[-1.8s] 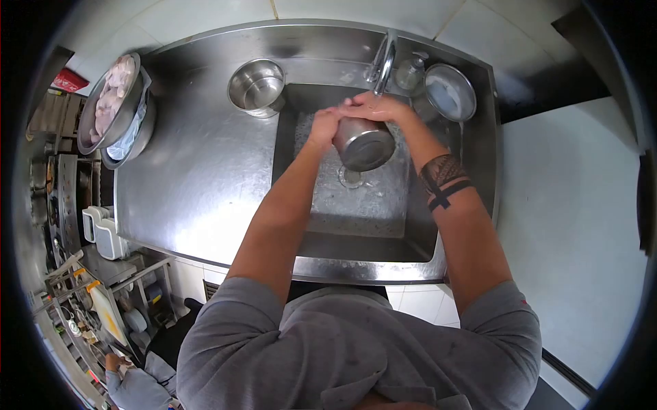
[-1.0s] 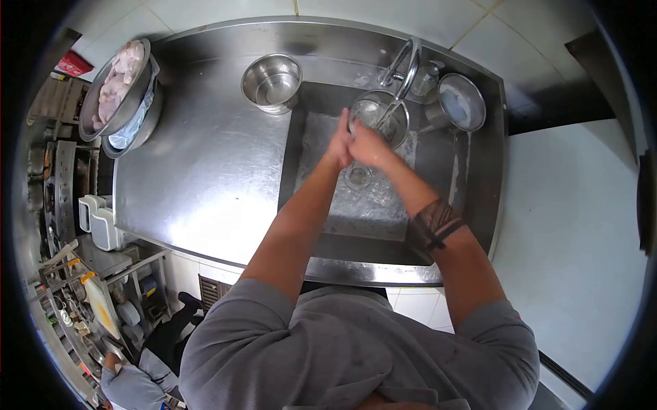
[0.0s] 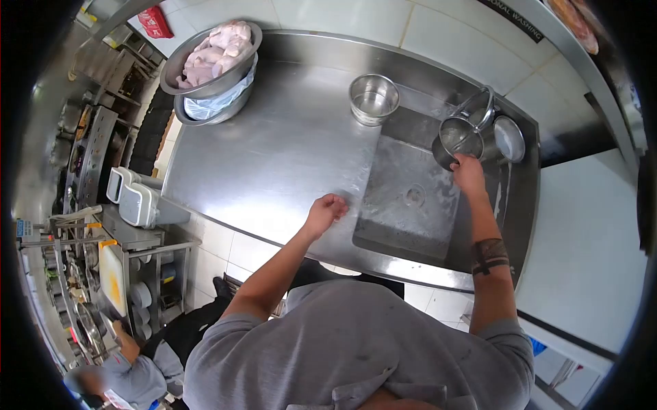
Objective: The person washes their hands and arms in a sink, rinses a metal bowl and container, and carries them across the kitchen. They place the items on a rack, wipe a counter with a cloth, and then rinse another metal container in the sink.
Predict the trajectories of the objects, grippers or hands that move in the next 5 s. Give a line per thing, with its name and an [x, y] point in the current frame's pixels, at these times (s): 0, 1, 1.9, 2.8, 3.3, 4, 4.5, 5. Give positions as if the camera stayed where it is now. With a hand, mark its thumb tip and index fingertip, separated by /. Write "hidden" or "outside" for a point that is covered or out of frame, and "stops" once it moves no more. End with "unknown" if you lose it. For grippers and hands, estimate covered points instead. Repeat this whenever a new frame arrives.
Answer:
tall steel container: [457, 143] [249, 124] [448, 155] [438, 156] [376, 271] [507, 271] [452, 191] [452, 153]
left hand: [341, 198]/[345, 201] [231, 168]/[221, 156] [325, 146]/[309, 127] [327, 148]/[311, 130] [360, 263]/[377, 249] [451, 244]/[454, 241] [372, 195]/[377, 179] [372, 192]/[378, 177]
right hand: [453, 162]/[456, 159] [248, 107]/[260, 113] [439, 166]/[444, 169] [437, 165]/[442, 169] [375, 277]/[387, 279] [520, 245]/[522, 256] [452, 192]/[457, 196] [444, 162]/[446, 163]

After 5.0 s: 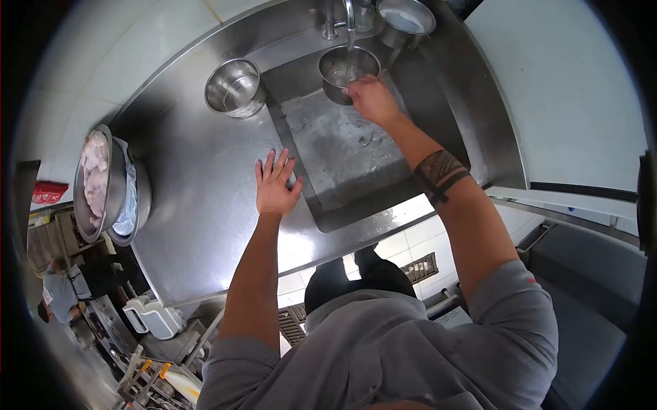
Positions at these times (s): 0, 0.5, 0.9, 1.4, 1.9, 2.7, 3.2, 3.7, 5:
tall steel container: [348, 74] [379, 110] [445, 131] [411, 98] [334, 79] [312, 124] [325, 60] [351, 85] [369, 66]
round steel bowl: [235, 88] [235, 88] [235, 88] [235, 88] [235, 88] [235, 88] [235, 88] [235, 88] [307, 75]
left hand: [299, 175]/[294, 157] [300, 176]/[296, 157] [299, 176]/[294, 159] [296, 176]/[291, 159] [296, 177]/[290, 159] [297, 175]/[292, 157] [294, 176]/[288, 158] [272, 168]/[260, 155] [311, 94]/[296, 88]
right hand: [347, 89]/[350, 87] [383, 133]/[386, 130] [443, 111]/[445, 116] [397, 70]/[417, 72] [338, 90]/[341, 87] [323, 119]/[327, 115] [334, 22]/[340, 37] [342, 66]/[354, 66] [376, 71]/[375, 67]

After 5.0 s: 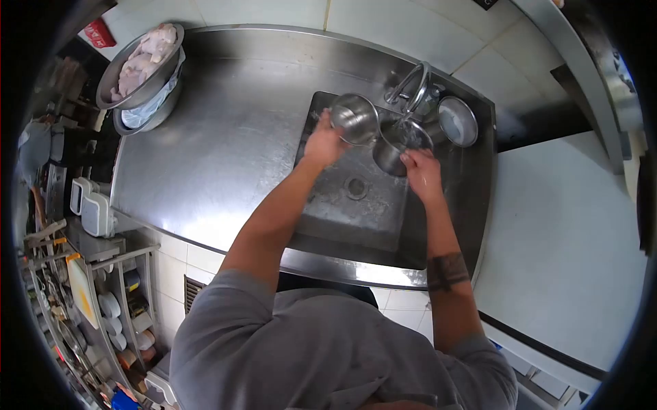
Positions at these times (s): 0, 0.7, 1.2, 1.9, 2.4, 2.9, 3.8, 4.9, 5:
tall steel container: [401, 147] [409, 208] [357, 223] [370, 191] [373, 135] [327, 99] [320, 166] [361, 149] [376, 153]
round steel bowl: [353, 119] [333, 139] [183, 142] [280, 138] [262, 251] [263, 268] [213, 236] [174, 223] [193, 220]
left hand: [346, 136]/[339, 124] [327, 172]/[316, 158] [198, 131]/[190, 119] [277, 162]/[263, 145] [272, 281]/[255, 273] [279, 298]/[260, 295] [218, 268]/[204, 260] [179, 254]/[165, 248] [198, 255]/[182, 248]
right hand: [404, 154]/[405, 150] [413, 221]/[416, 217] [364, 236]/[366, 233] [376, 189]/[380, 192] [372, 134]/[371, 133] [347, 81]/[342, 84] [327, 174]/[330, 168] [367, 127]/[373, 135] [377, 130]/[387, 135]

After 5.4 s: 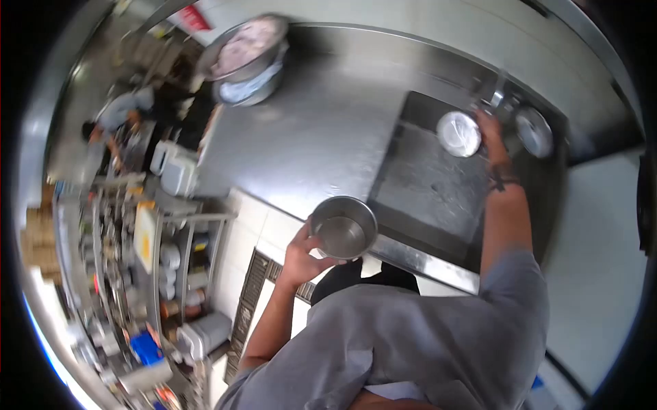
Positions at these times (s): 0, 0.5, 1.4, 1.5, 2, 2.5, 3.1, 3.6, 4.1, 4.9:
tall steel container: [460, 134] [479, 135] [380, 190] [361, 205] [230, 281] [187, 293] [162, 324] [196, 289] [184, 338] [190, 405]
round steel bowl: [343, 228] [327, 228] [341, 234] [316, 239] [223, 287] [193, 306] [171, 329] [182, 335] [190, 340] [192, 404]
left hand: [340, 259]/[329, 241] [333, 258]/[317, 249] [298, 217]/[341, 243] [282, 228]/[322, 253] [195, 298]/[216, 284] [189, 312]/[196, 305] [224, 350]/[231, 351] [272, 359]/[281, 362] [213, 385]/[217, 387] [193, 402]/[195, 407]
right hand: [473, 106]/[474, 113] [492, 134]/[485, 134] [420, 166]/[417, 165] [375, 185]/[372, 182] [216, 264]/[228, 257] [183, 305]/[182, 295] [170, 325]/[167, 324] [197, 290]/[197, 287] [187, 337]/[187, 337] [185, 399]/[186, 401]

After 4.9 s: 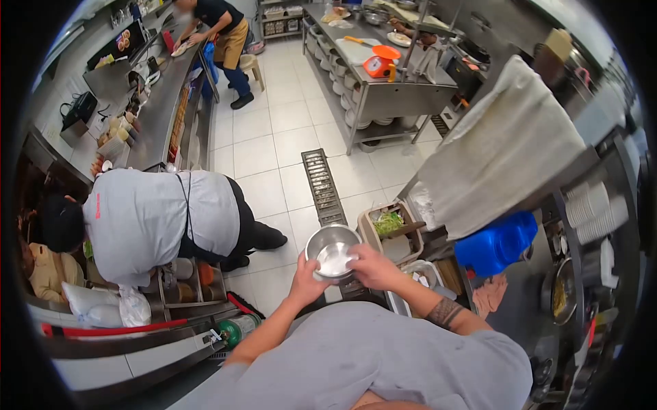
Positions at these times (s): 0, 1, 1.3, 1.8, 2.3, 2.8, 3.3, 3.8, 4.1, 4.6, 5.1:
tall steel container: [335, 251] [359, 88] [406, 76] [503, 37] [569, 40] [610, 96] hidden hidden hidden hidden hidden
round steel bowl: [335, 278] [351, 96] [393, 79] [498, 48] hidden hidden hidden hidden hidden hidden hidden
left hand: [335, 280]/[319, 265] [353, 105]/[344, 86] [390, 85]/[394, 71] [493, 46]/[491, 31] [567, 30]/[565, 23] [605, 88]/[608, 94] [588, 61]/[595, 66] [462, 83]/[461, 90] [397, 133]/[396, 143] [348, 188]/[347, 198] [327, 266]/[325, 277]
right hand: [360, 276]/[353, 270] [365, 100]/[375, 90] [401, 85]/[420, 83] [439, 116]/[449, 122] [449, 134]/[452, 143] [447, 135]/[447, 144] [419, 143]/[414, 148] [341, 145]/[338, 143] [342, 146]/[340, 149] [323, 165]/[322, 171] [281, 247]/[282, 234]

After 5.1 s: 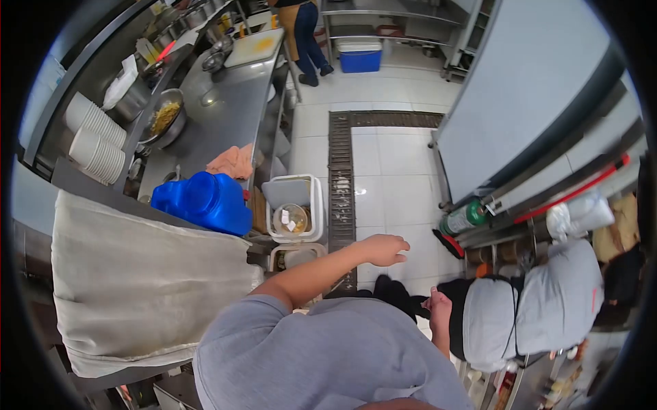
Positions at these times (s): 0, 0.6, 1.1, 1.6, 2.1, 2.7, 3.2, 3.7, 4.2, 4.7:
orange cloth: [232, 162] [232, 162] [220, 146] [250, 70] [266, 57] [234, 82] [229, 85] [238, 62] [239, 52] [226, 50]
left hand: [403, 257]/[403, 247] [290, 142]/[275, 139] [224, 125]/[212, 135] [259, 63]/[256, 66] [260, 49]/[263, 54] [276, 77]/[269, 84] [238, 96]/[229, 104] [251, 69]/[246, 67] [244, 68]/[243, 66] [251, 56]/[250, 56]
right hand: [433, 286]/[430, 299] [414, 158]/[418, 164] [367, 123]/[373, 128] [348, 91]/[352, 96] [280, 56]/[282, 59] [364, 74]/[366, 75] [341, 75]/[343, 77] [339, 72]/[342, 75] [342, 82]/[345, 84] [318, 68]/[326, 70]

